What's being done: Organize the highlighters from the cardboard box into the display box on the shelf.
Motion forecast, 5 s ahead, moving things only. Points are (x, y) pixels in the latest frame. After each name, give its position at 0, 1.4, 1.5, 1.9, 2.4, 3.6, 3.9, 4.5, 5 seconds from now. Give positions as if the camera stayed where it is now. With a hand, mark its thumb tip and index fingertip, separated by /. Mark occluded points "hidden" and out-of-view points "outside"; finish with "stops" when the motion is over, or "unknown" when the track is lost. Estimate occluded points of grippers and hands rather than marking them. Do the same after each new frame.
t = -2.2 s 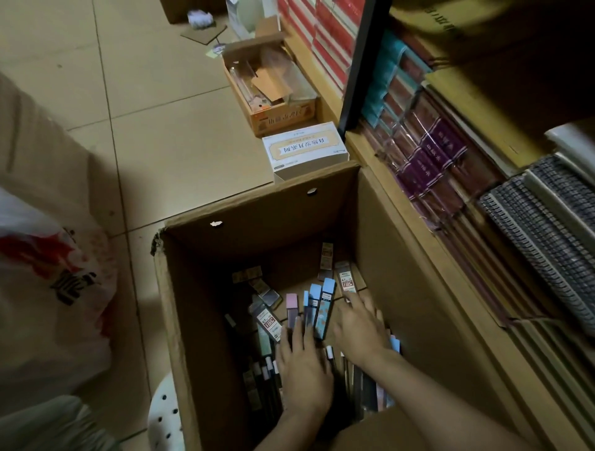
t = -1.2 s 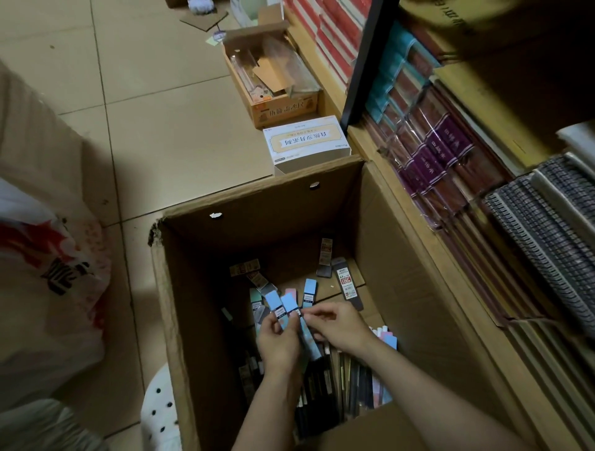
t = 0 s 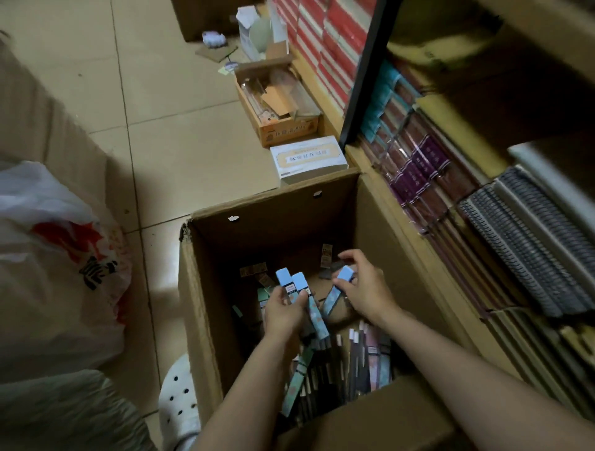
blue-capped lead case with dark body: (288, 285) outside outside outside outside outside outside outside hidden
blue patterned lead case: (311, 306) outside outside outside outside outside outside outside outside
blue lead case: (337, 290) hidden hidden outside outside outside outside outside hidden
left hand: (304, 291)/(302, 288) outside outside outside outside outside outside outside outside

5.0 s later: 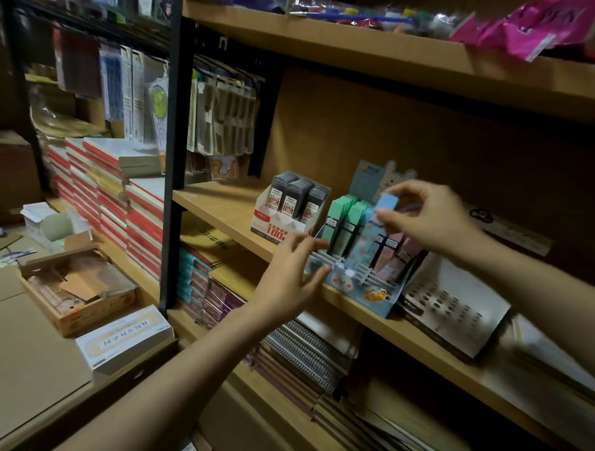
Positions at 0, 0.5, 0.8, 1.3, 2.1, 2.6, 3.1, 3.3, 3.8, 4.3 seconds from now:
blue-capped lead case with dark body: (374, 228) (367, 235) (360, 237) stops
left hand: (332, 266)/(331, 242) (331, 295)/(342, 253) (330, 294)/(342, 253) (329, 305)/(350, 259) (324, 305)/(349, 262) outside/(225, 433) outside outside outside outside
right hand: (375, 215)/(379, 199) (367, 220)/(374, 207) (360, 222)/(367, 209) (400, 204)/(407, 197) (395, 230)/(399, 217) (270, 417)/(270, 363) (244, 445)/(242, 386) outside/(243, 386) outside/(244, 384) outside

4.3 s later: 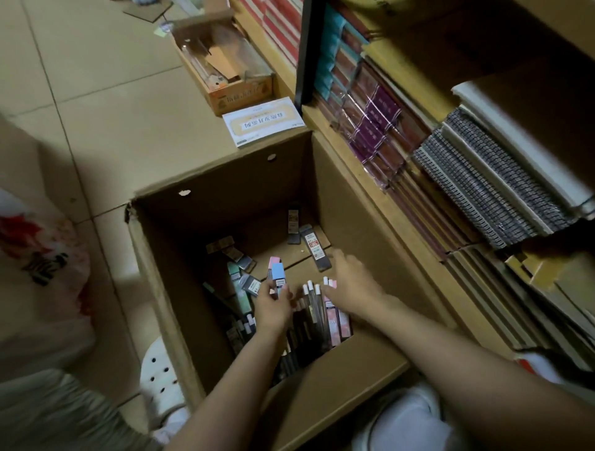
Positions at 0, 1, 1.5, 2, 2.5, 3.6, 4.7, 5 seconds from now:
blue-capped lead case: (279, 278) (285, 287) (324, 184) (497, 24) outside outside outside outside
pink lead case: (332, 321) (310, 291) (357, 180) outside outside outside outside hidden
pink lead case: (344, 322) (319, 286) (387, 198) hidden hidden hidden hidden hidden
left hand: (283, 284)/(283, 282) (293, 293)/(291, 288) (362, 218)/(360, 197) outside/(585, 58) outside outside outside outside
right hand: (324, 282)/(327, 254) (308, 290)/(310, 284) (353, 188)/(353, 180) outside unknown

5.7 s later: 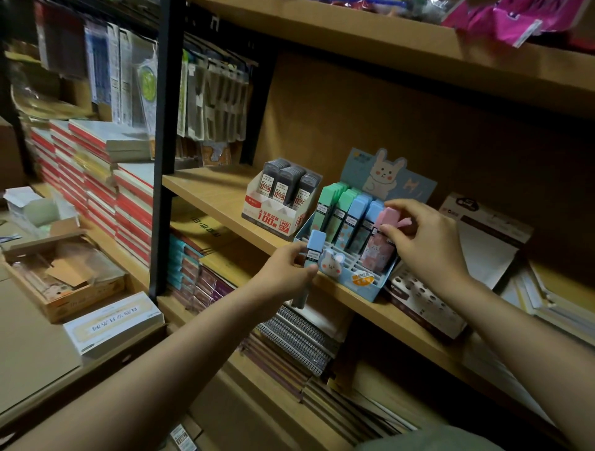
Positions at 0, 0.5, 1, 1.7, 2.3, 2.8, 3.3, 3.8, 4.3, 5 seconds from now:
blue-capped lead case: (311, 259) (321, 260) (350, 217) (364, 227) (363, 231) (366, 224) stops
left hand: (317, 265)/(321, 247) (329, 260)/(324, 246) (341, 254)/(333, 223) (329, 292)/(339, 246) (324, 291)/(338, 246) (323, 293)/(339, 246) (287, 324)/(290, 276) outside outside outside
right hand: (383, 226)/(384, 203) (375, 233)/(383, 208) (356, 206)/(360, 190) (368, 204)/(374, 193) (363, 212)/(373, 202) (388, 231)/(388, 211) (337, 256)/(334, 235) outside outside outside

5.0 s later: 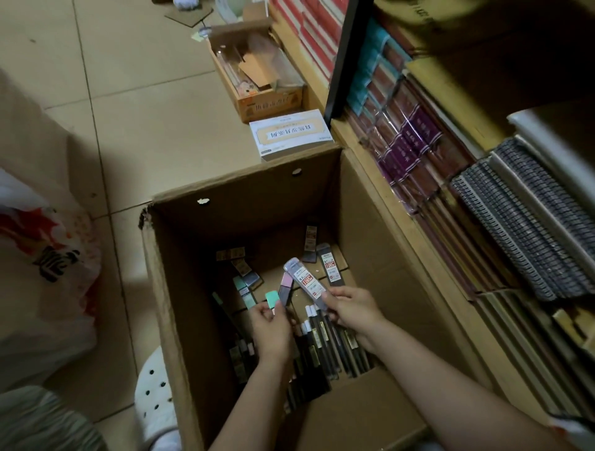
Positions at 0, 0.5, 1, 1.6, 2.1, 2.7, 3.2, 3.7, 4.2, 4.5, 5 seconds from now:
green lead case: (274, 304) (265, 290) (266, 284) (288, 184) outside hidden hidden outside outside outside hidden
wide black lead case with white label: (308, 283) (285, 287) (286, 281) (318, 202) outside hidden hidden hidden outside outside outside
wide black lead case with white label: (330, 266) (329, 265) (325, 265) (371, 211) outside hidden hidden hidden outside hidden hidden
left hand: (278, 302)/(274, 302) (281, 284)/(280, 280) (281, 279)/(278, 275) (316, 201)/(317, 191) outside unknown
right hand: (322, 296)/(321, 294) (325, 278)/(333, 263) (321, 283)/(329, 265) (350, 256)/(379, 197) unknown

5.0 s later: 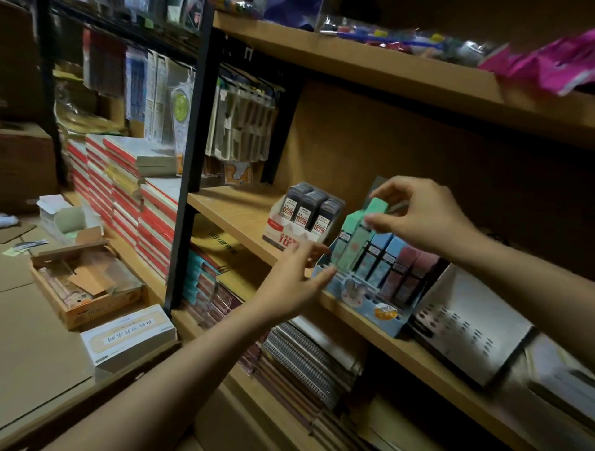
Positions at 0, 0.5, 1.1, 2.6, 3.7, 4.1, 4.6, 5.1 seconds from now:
left hand: (335, 267)/(332, 247) (327, 302)/(329, 261) (325, 306)/(331, 263) outside outside outside outside outside
right hand: (363, 220)/(367, 199) (362, 227)/(366, 213) (358, 239)/(369, 222) outside outside outside outside outside

